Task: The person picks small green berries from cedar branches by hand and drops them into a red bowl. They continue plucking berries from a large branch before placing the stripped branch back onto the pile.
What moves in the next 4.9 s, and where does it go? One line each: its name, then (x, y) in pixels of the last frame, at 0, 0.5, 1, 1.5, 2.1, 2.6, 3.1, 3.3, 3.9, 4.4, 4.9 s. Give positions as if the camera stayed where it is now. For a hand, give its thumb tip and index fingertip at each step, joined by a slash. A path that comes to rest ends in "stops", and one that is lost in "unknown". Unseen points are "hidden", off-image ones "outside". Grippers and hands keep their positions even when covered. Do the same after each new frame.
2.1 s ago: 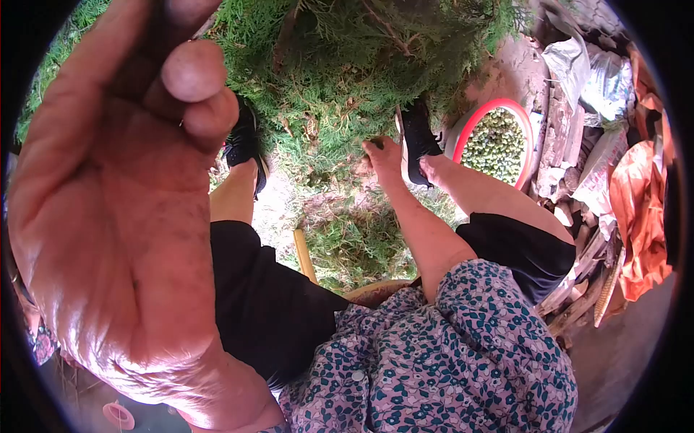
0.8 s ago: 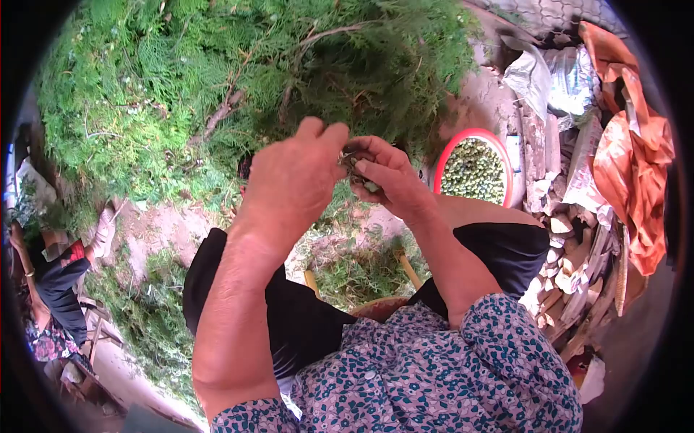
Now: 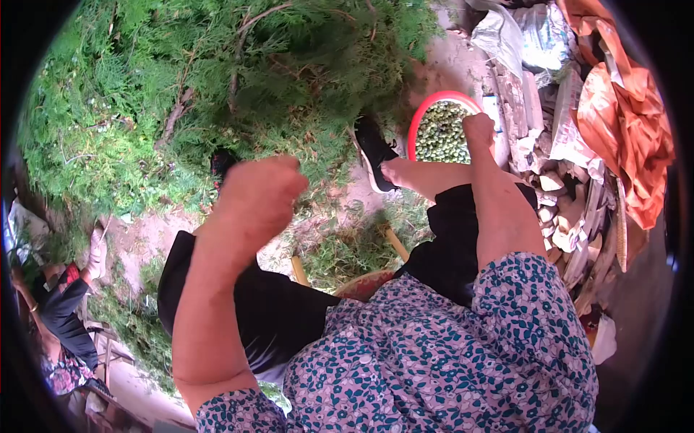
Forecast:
left hand: (273, 191)/(295, 184) (110, 121)/(117, 102) (104, 138)/(116, 113) (107, 141)/(117, 122) (101, 152)/(112, 132) (100, 155)/(110, 133) (97, 164)/(108, 141) (96, 169)/(106, 148) (88, 187)/(96, 162) (85, 195)/(89, 173) (87, 191)/(92, 167)
right hand: (468, 119)/(472, 119) (271, 174)/(256, 169) (296, 179)/(285, 166) (273, 187)/(260, 175) (249, 188)/(238, 176) (259, 194)/(250, 185) (297, 215)/(288, 209) (261, 193)/(250, 184) (256, 185)/(248, 170) (223, 172)/(219, 165) (271, 194)/(255, 186)

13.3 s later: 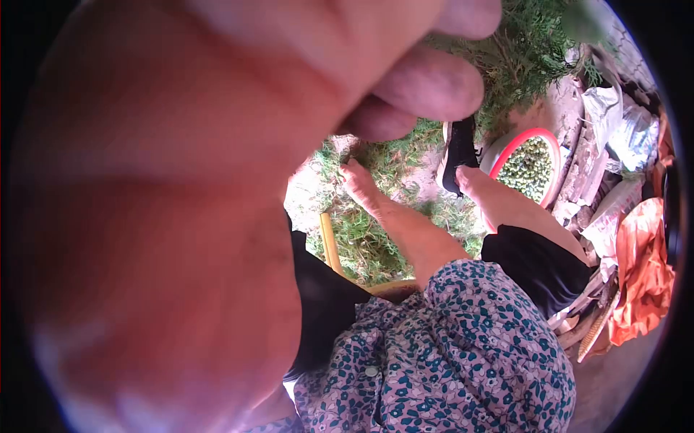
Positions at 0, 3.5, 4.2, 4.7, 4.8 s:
right hand: (340, 173)/(337, 167) (396, 183)/(390, 180) (501, 150)/(497, 146) (369, 217)/(369, 180) (371, 225)/(367, 196)

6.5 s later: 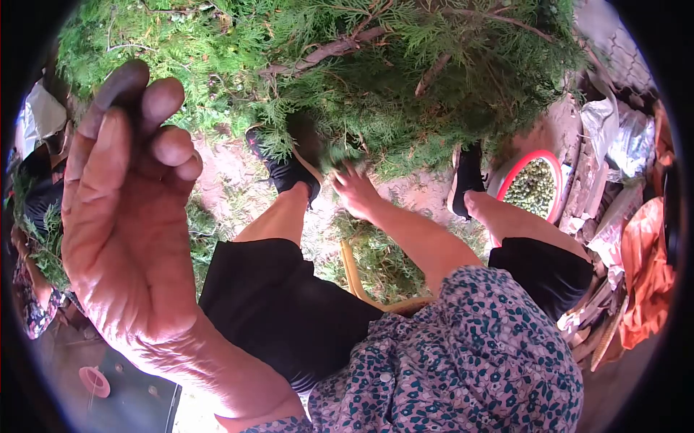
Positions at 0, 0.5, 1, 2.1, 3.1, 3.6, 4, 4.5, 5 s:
right hand: (348, 196)/(335, 181) (359, 181)/(351, 168) (418, 305)/(411, 299) (369, 257)/(367, 247) (545, 52)/(533, 46) unknown

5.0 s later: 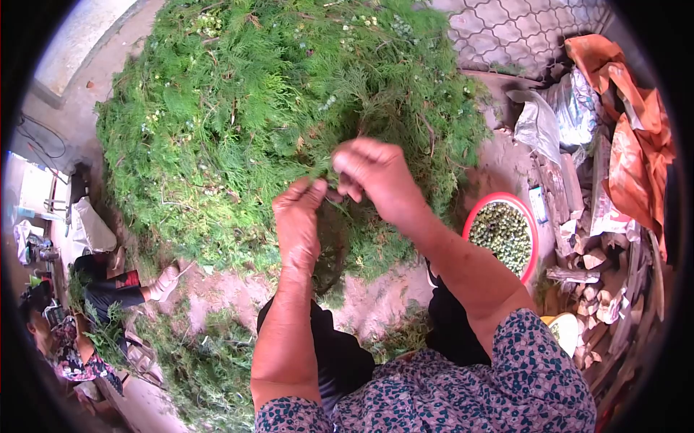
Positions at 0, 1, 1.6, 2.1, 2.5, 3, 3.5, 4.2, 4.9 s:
small cedar branch with berries: (347, 128) (319, 131) (308, 122) (332, 131) (317, 124) (322, 128) (318, 131) (326, 135) (435, 187)
handful of small green berries: hidden hidden hidden hidden (345, 160) (349, 160) (353, 159) (358, 154) (459, 207)
left hand: (329, 182)/(335, 188) (329, 180)/(328, 178) (323, 176)/(319, 176) (342, 182)/(339, 183) (324, 170)/(326, 169) (339, 182)/(334, 171) (328, 170)/(327, 184) (332, 173)/(328, 186) (455, 237)/(446, 218)
right hand: (339, 165)/(336, 165) (341, 176)/(335, 178) (351, 157)/(346, 152) (339, 175)/(343, 168) (355, 151)/(349, 155) (339, 176)/(343, 162) (360, 155)/(352, 148) (369, 153)/(356, 152) (463, 211)/(453, 200)

